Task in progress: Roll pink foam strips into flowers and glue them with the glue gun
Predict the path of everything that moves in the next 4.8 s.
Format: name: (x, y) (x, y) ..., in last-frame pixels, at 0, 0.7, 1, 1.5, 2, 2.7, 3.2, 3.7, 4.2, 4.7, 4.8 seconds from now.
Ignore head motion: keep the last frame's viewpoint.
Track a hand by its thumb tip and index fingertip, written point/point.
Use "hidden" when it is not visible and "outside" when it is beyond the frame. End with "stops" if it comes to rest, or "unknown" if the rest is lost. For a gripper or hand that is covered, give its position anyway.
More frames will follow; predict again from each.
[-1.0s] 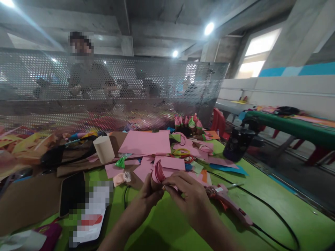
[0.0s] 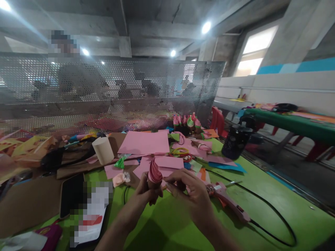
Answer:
pink swirl flower with brown cone: (154, 176) (158, 174) (163, 184) (159, 186) (160, 188) (163, 196) stops
pink hot glue gun: (223, 195) (223, 195) (223, 195) (223, 195) (221, 187) (203, 181) (194, 187) (193, 190) (196, 189) (201, 188) (202, 189)
thin wooden pencil: (164, 187) (168, 186) (171, 184) (176, 181) (176, 181) (171, 183) (168, 185) (170, 183) stops
left hand: (160, 192)/(157, 183) (163, 186)/(161, 174) (164, 192)/(163, 178) (158, 190)/(160, 178) (160, 193)/(161, 180) (160, 204)/(165, 189) (160, 207)/(166, 191) stops
right hand: (169, 183)/(166, 184) (175, 179)/(172, 174) (179, 178)/(176, 173) (223, 195)/(221, 189) (231, 195)/(225, 189) (204, 191)/(195, 189) (197, 198)/(190, 193) (196, 201)/(188, 193) (198, 200)/(190, 191) (201, 201)/(193, 190) (202, 201)/(193, 190)

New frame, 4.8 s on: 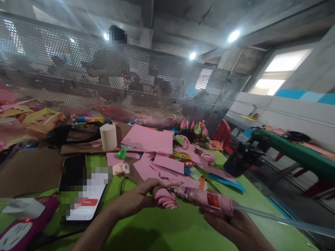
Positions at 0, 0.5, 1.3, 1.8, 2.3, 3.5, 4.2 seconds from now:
pink swirl flower with brown cone: (164, 197) (164, 198) (162, 195) (164, 192) (172, 196) (171, 202) (173, 200)
pink hot glue gun: (208, 200) (208, 200) (216, 201) (218, 209) (220, 213) stops
left hand: (158, 206)/(166, 193) (158, 208)/(167, 195) (161, 205)/(166, 192) (161, 202)/(167, 187) (166, 205)/(173, 188) (163, 207)/(175, 194) (163, 205)/(174, 189)
right hand: (203, 212)/(194, 198) (202, 211)/(193, 199) (209, 208)/(201, 204) (217, 210)/(225, 225) (196, 208)/(193, 195) (188, 198)/(184, 196) (189, 201)/(187, 193)

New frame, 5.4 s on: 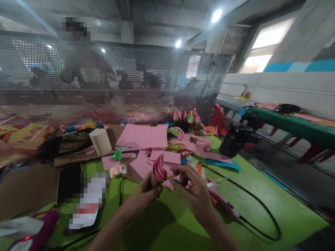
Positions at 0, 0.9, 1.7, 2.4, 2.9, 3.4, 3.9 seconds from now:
pink swirl flower with brown cone: (159, 172) (160, 169) (161, 169) (160, 168) (158, 168) (156, 167) (142, 156)
thin wooden pencil: (171, 177) (166, 181) (166, 180) (165, 180) (166, 180) (165, 180) (162, 180)
left hand: (163, 186)/(164, 175) (163, 182)/(162, 177) (162, 181)/(162, 174) (161, 179)/(162, 176) (160, 178)/(161, 182) (158, 177)/(159, 183) (147, 167)/(148, 166)
right hand: (173, 179)/(170, 172) (171, 181)/(165, 178) (170, 181)/(162, 176) (171, 181)/(165, 177) (174, 181)/(168, 175) (177, 181)/(171, 175) (177, 181)/(172, 176)

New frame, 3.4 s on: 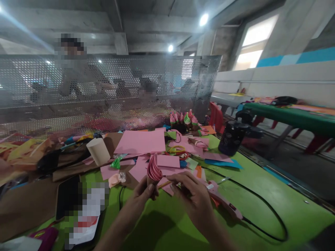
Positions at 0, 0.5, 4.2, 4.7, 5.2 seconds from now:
pink swirl flower with brown cone: (153, 172) (141, 163) (149, 177) stops
small clear bag of green beads: (116, 163) (116, 163) (116, 163) (116, 163) (133, 161)
left hand: (155, 183)/(157, 189) (144, 173)/(145, 172) (122, 169)/(123, 164) (119, 163)/(115, 161) (129, 163)/(134, 159)

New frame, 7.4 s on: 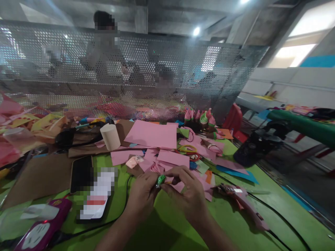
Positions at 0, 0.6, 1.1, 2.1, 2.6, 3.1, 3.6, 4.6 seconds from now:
small clear bag of green beads: (161, 181) (163, 180) (165, 181) (165, 180) (163, 178) (160, 176) (133, 154) (127, 156)
tiny green bead: hidden hidden hidden hidden hidden (169, 172) (175, 175) (158, 167)
left hand: (160, 182)/(164, 184) (159, 183)/(162, 180) (159, 185)/(164, 185) (160, 177)/(164, 185) (161, 179)/(162, 186) (158, 177)/(159, 182) (135, 157)/(132, 151) (162, 167)/(162, 166)
right hand: (165, 182)/(164, 177) (164, 183)/(164, 179) (168, 182)/(167, 183) (164, 184)/(169, 181) (166, 179)/(168, 179) (169, 175)/(170, 173) (170, 174)/(175, 177) (172, 172)/(163, 168)

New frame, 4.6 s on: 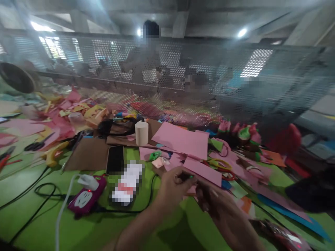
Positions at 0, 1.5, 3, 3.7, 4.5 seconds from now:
left hand: (195, 179)/(195, 177) (193, 176)/(190, 171) (191, 173)/(188, 172) (190, 170)/(191, 177) (189, 170)/(189, 177)
right hand: (208, 188)/(196, 180) (207, 185)/(204, 187) (212, 184)/(207, 186) (206, 184)/(205, 184) (210, 185)/(208, 183)

